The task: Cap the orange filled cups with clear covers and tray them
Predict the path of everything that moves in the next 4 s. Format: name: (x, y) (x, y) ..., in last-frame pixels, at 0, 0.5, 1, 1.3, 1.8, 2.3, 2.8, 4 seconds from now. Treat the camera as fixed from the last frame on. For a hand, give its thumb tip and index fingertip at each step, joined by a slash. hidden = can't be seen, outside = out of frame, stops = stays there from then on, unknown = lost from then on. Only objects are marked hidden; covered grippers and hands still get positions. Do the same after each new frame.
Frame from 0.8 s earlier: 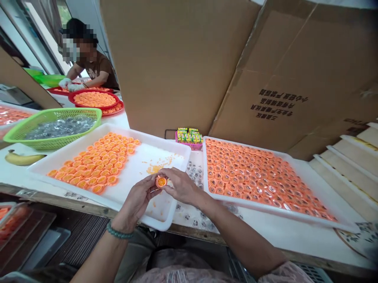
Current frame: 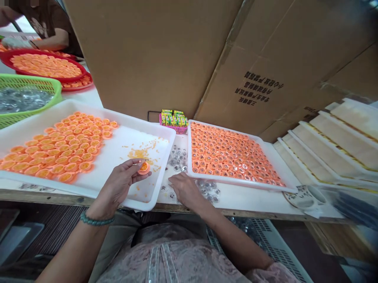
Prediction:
clear plastic cover: hidden hidden hidden (174, 176) (154, 163) (143, 162) (142, 165) (144, 165)
left hand: (144, 163)/(144, 163) (146, 163)/(144, 162) (145, 163)/(144, 162) (144, 162)/(146, 161) (146, 163)/(151, 162) (149, 167)/(152, 161) (149, 166)/(152, 160) (151, 169)/(149, 161)
right hand: (170, 186)/(170, 188) (162, 190)/(162, 192) (166, 191)/(164, 187) (173, 179)/(172, 175) (156, 166)/(155, 163) (149, 166)/(141, 158) (149, 173)/(146, 157) (149, 173)/(144, 164)

